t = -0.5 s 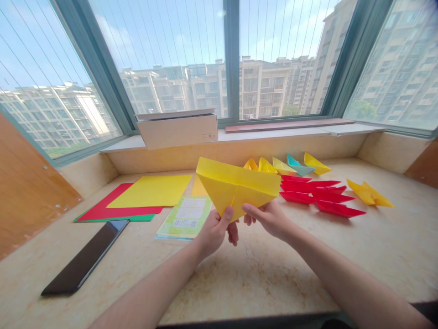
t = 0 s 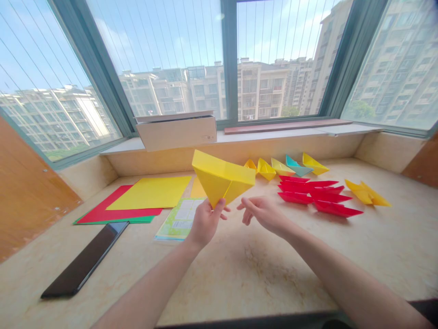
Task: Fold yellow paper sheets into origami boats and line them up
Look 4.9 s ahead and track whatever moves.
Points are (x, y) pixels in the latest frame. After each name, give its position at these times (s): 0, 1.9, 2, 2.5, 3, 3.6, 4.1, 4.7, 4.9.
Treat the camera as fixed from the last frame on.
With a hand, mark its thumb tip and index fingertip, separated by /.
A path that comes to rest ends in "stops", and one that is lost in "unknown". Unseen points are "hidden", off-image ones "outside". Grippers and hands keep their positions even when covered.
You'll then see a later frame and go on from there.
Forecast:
partly folded yellow paper sheet: (222, 177) (248, 225) (247, 225) (237, 213) (234, 210) (237, 205) (244, 213) (233, 208) (232, 210)
left hand: (224, 198)/(227, 203) (239, 231)/(247, 227) (239, 231)/(246, 226) (231, 227)/(240, 226) unknown
right hand: (241, 198)/(239, 212) (241, 201)/(236, 205) (240, 205)/(235, 207) (237, 227)/(231, 223) (242, 229)/(239, 231) (247, 212)/(234, 210) (245, 198)/(247, 198) (241, 214)/(238, 211) (242, 222)/(238, 223)

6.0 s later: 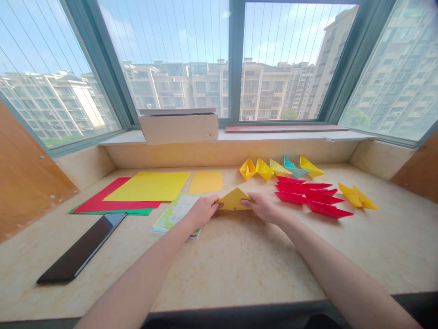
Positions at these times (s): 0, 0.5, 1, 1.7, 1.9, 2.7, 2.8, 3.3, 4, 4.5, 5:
partly folded yellow paper sheet: (235, 200) (235, 202) (236, 208) (239, 220) (239, 221) (239, 191) (238, 187) (231, 206) (229, 210) (228, 210) (228, 214)
left hand: (221, 204)/(221, 209) (223, 205)/(227, 191) (228, 221)/(232, 209) (230, 216)/(235, 215) (232, 221)/(239, 218) (224, 197)/(222, 185) (223, 197)/(224, 188) (221, 214)/(227, 215) (228, 223)/(229, 216) (221, 219)/(228, 212) unknown
right hand: (242, 201)/(242, 206) (243, 200)/(242, 187) (248, 225)/(241, 210) (248, 206)/(245, 207) (247, 207)/(246, 202) (252, 190)/(250, 187) (250, 193)/(248, 192) (237, 224)/(240, 227) (233, 190)/(243, 198) (228, 198)/(239, 204) (221, 198)/(229, 204)

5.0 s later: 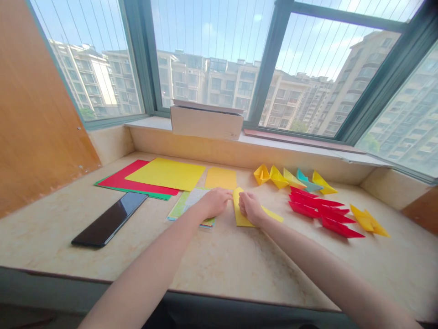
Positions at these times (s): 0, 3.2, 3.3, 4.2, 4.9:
partly folded yellow paper sheet: (243, 212) (252, 209) (257, 210) (258, 208) (255, 201)
right hand: (239, 197)/(245, 203) (264, 224)/(261, 220) (270, 224)/(266, 217) (273, 225)/(278, 221) (271, 217)/(264, 208)

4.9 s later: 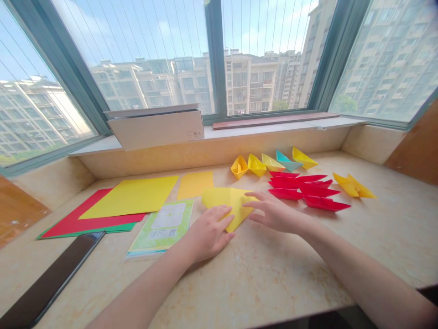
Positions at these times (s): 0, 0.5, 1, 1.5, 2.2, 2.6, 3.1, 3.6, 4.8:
partly folded yellow paper sheet: (231, 204) (231, 205) (232, 202) (232, 203) (233, 206) (232, 226) (247, 230) (231, 192) (228, 201)
left hand: (233, 235)/(235, 220) (232, 235)/(234, 218) (228, 225)/(233, 213) (223, 218)/(224, 203) (190, 191)/(203, 188) (213, 197)/(222, 206) (220, 208)/(227, 230) (218, 200)/(218, 202) (239, 223)/(242, 231)
right hand: (251, 216)/(243, 208) (255, 208)/(247, 200) (253, 207)/(247, 191) (251, 208)/(247, 193) (259, 195)/(260, 202) (258, 200)/(261, 210) (259, 194)/(261, 202) (248, 209)/(246, 184) (242, 216)/(255, 234)

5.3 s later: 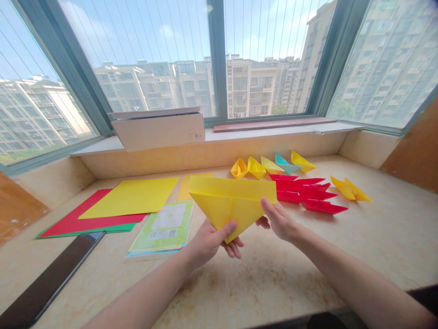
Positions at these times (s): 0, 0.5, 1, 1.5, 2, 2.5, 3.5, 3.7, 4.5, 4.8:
left hand: (238, 224)/(241, 240) (241, 226)/(248, 244) (226, 213)/(231, 248) (211, 204)/(214, 238) (206, 205)/(211, 232) (227, 215)/(224, 242) (237, 223)/(239, 240) (238, 227)/(238, 242) (232, 220)/(230, 219) (225, 208)/(223, 213)
right hand: (260, 200)/(258, 221) (246, 211)/(244, 218) (234, 231)/(233, 244) (238, 229)/(236, 235) (237, 231)/(236, 234) (234, 225)/(248, 252) (238, 221)/(239, 247) (252, 206)/(251, 234) (248, 201)/(243, 190) (245, 204)/(241, 193)

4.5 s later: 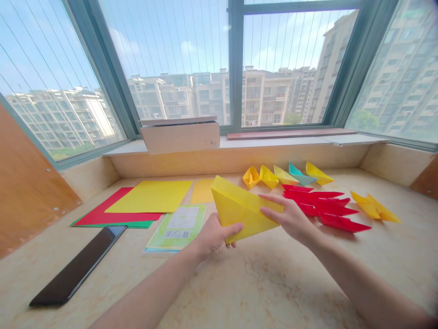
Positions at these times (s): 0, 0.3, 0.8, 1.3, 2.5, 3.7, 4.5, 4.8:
partly folded yellow paper sheet: (242, 210) (240, 206) (237, 207) (250, 224) (239, 203) (228, 204) (246, 199) (250, 212)
left hand: (245, 226)/(242, 225) (238, 213)/(235, 218) (237, 212)/(233, 213) (241, 222)/(235, 207) (248, 225)/(244, 211) (232, 208)/(237, 207) (222, 207)/(231, 200) (237, 224)/(242, 220)
right hand: (261, 209)/(256, 197) (258, 212)/(254, 200) (257, 223)/(242, 216) (262, 202)/(255, 206) (251, 229)/(243, 210) (258, 211)/(253, 207) (275, 196)/(269, 195) (275, 198)/(271, 194)

